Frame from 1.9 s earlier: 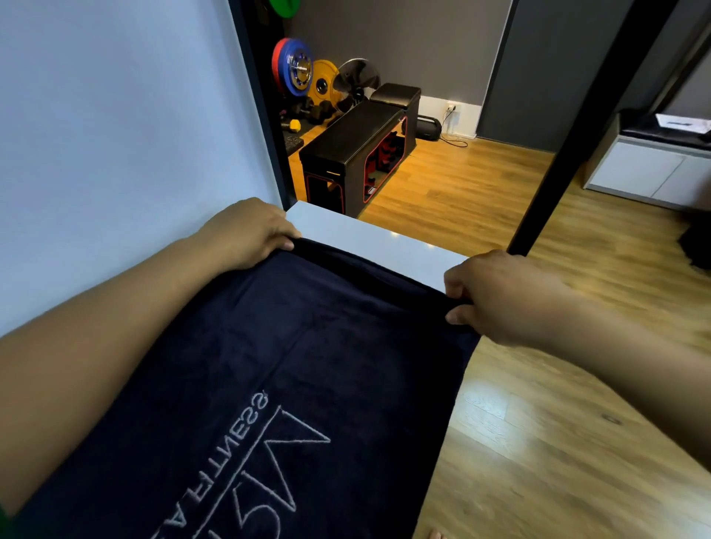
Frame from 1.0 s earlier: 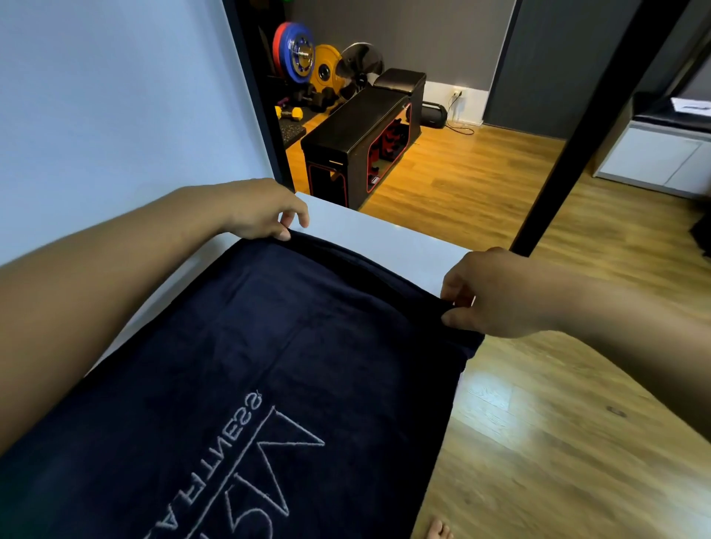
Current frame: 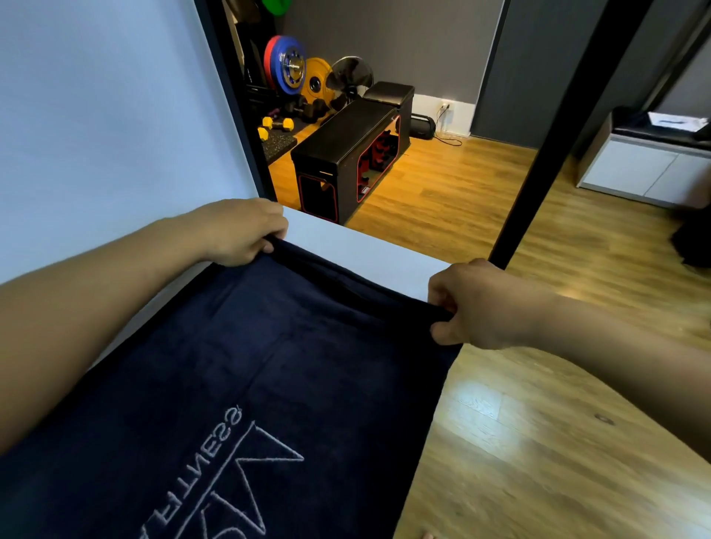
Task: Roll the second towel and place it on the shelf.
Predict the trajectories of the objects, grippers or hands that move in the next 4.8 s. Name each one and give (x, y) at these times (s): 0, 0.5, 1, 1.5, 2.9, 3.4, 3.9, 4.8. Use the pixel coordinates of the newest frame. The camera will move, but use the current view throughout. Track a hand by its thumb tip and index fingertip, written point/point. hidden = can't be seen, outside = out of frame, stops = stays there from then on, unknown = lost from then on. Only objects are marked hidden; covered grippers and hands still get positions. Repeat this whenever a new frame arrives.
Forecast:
navy towel with white logo: (250, 406) (243, 422) (241, 420) (272, 409) (241, 416) (261, 401) (247, 424) (266, 410)
left hand: (267, 246)/(272, 244) (245, 249)/(247, 248) (262, 260)/(282, 245) (264, 246)/(275, 236) (238, 261)/(280, 270) (256, 242)/(279, 237) (263, 258)/(271, 246) (242, 271)/(291, 240)
right hand: (429, 329)/(441, 313) (453, 325)/(442, 338) (412, 329)/(420, 310) (421, 316)/(437, 294) (403, 348)/(400, 319) (420, 325)/(419, 289) (399, 319)/(394, 302) (395, 328)/(412, 282)

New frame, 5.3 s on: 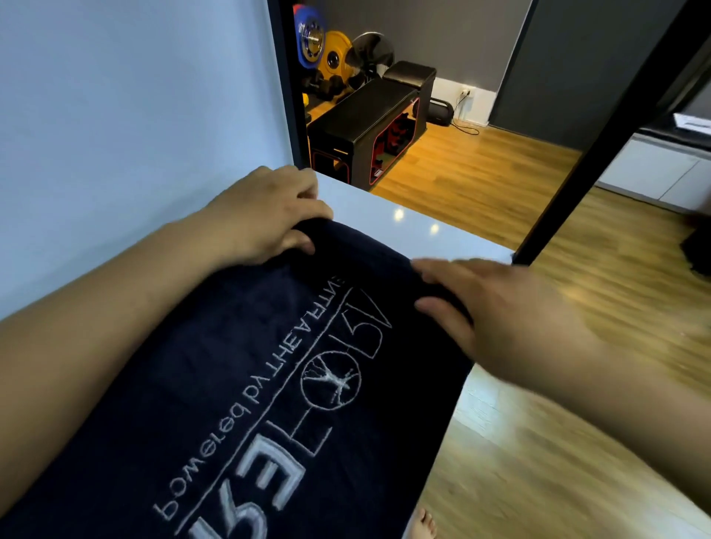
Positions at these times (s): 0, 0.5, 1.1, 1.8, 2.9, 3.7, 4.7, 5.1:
navy towel with white logo: (294, 383) (313, 353) (304, 368) (319, 357) (317, 363) (332, 340) (348, 318) (336, 326)
left hand: (309, 246)/(324, 214) (331, 214)/(365, 201) (314, 255)/(338, 213) (357, 254)/(369, 215) (345, 268)/(351, 225) (362, 251)/(362, 203) (378, 232)/(384, 185) (330, 290)/(331, 232)
right hand: (415, 302)/(414, 264) (417, 284)/(431, 253) (399, 336)/(419, 262) (401, 298)/(422, 249) (392, 292)/(406, 250) (395, 278)/(414, 212) (408, 248)/(429, 183) (357, 374)/(384, 300)

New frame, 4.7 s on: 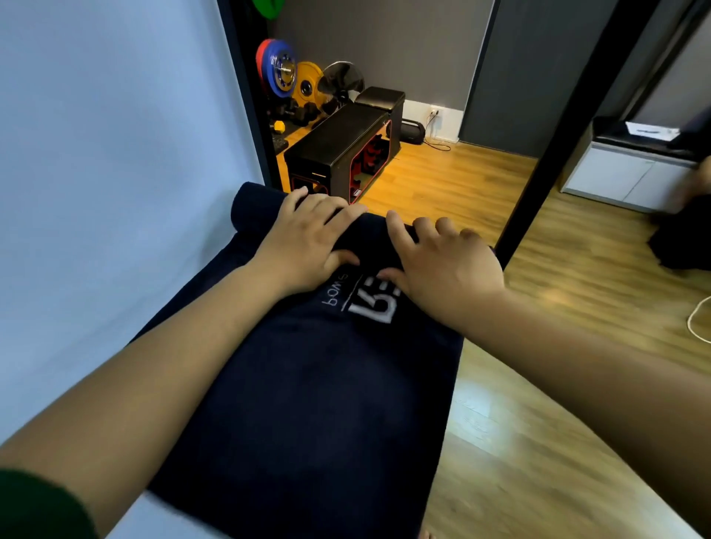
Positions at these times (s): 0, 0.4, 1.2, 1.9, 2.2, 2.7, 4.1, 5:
navy towel with white logo: (328, 345) (314, 355) (335, 333) (335, 320) (336, 319) (335, 312) (329, 294) (358, 344)
left hand: (352, 258)/(354, 212) (306, 319)/(304, 262) (327, 265)/(350, 219) (333, 295)/(336, 242) (319, 321)/(323, 269) (324, 318)/(322, 247) (313, 325)/(309, 262) (365, 379)/(347, 282)
right hand: (380, 271)/(396, 208) (336, 401)/(360, 325) (387, 292)/(389, 218) (373, 356)/(380, 279) (351, 317)/(359, 231) (356, 323)/(352, 235) (374, 323)/(358, 274) (405, 313)/(378, 290)

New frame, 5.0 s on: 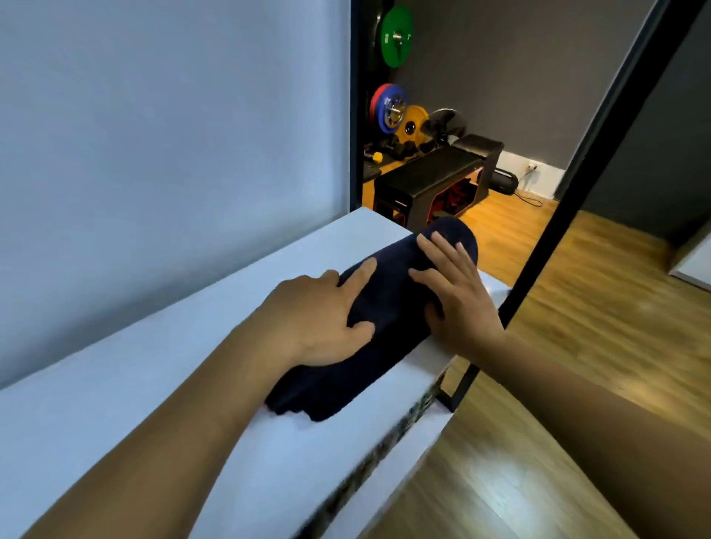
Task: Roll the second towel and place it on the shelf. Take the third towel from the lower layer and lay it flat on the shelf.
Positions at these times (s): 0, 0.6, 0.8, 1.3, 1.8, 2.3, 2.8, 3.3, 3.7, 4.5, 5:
navy towel with white logo: (383, 306) (350, 294) (329, 321) (191, 405) outside outside outside outside stops
left hand: (379, 320)/(385, 251) (416, 385)/(402, 315) (438, 468)/(392, 380) outside/(241, 527) outside unknown
right hand: (429, 301)/(411, 276) (397, 294)/(384, 293) (338, 326)/(338, 325) (143, 414)/(195, 396) outside unknown

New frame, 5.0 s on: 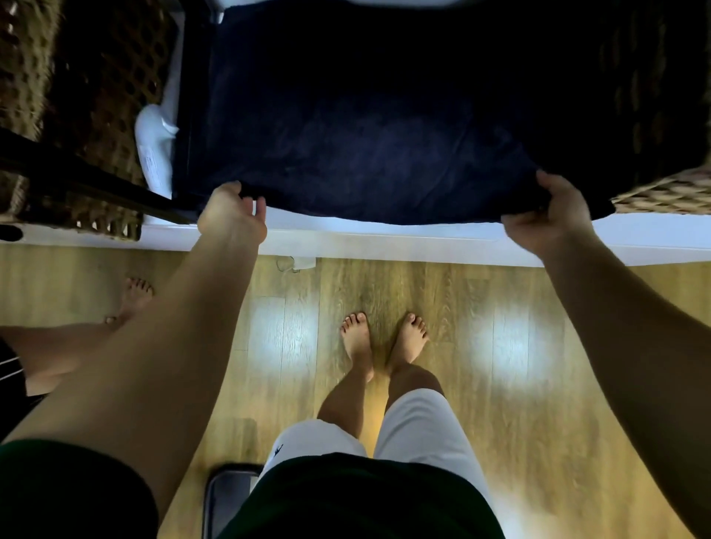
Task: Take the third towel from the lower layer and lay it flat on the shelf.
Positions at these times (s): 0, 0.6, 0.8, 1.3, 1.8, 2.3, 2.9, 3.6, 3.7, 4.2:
navy towel with white logo: (389, 122) (388, 129) (401, 133) (408, 133) (576, 237) hidden outside outside outside outside
left hand: (243, 180)/(239, 181) (307, 178)/(316, 188) (247, 156)/(256, 164) (230, 140)/(232, 130) (21, 135)/(44, 116) unknown
right hand: (533, 167)/(529, 165) (564, 187)/(558, 174) (565, 199)/(557, 190) (573, 174)/(577, 160) outside unknown

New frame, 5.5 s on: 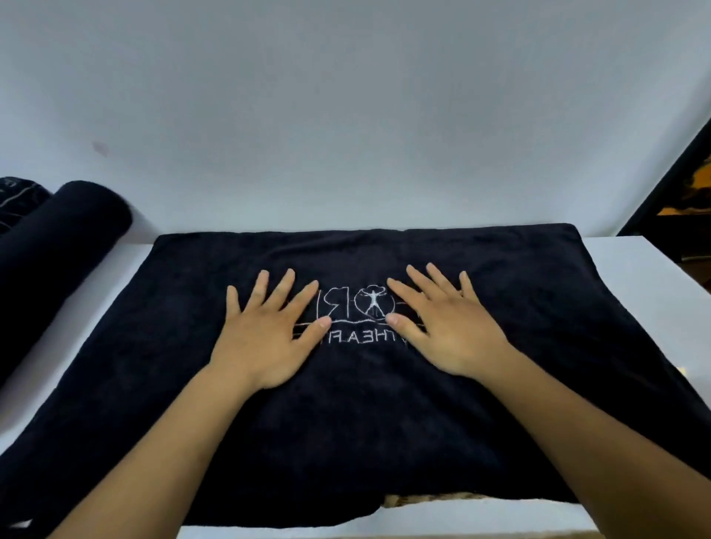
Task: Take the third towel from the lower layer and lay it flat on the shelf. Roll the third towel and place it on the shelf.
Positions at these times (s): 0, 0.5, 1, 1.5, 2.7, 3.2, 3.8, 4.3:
navy towel with white logo: (367, 350) (364, 353) (363, 363) (363, 363) (475, 336) (478, 324) (490, 325) (509, 324)
left hand: (325, 315)/(312, 275) (334, 269)/(314, 245) (184, 369)/(177, 327) (430, 383)/(428, 331) (553, 310)/(598, 291) (547, 276)/(567, 280) (551, 283)/(581, 293) (577, 217)/(592, 217)
right hand: (396, 308)/(398, 273) (487, 341)/(482, 294) (538, 345)/(539, 312) (573, 442)/(549, 396) (574, 416)/(554, 391) (634, 370)/(650, 367) (699, 373)/(696, 392) outside

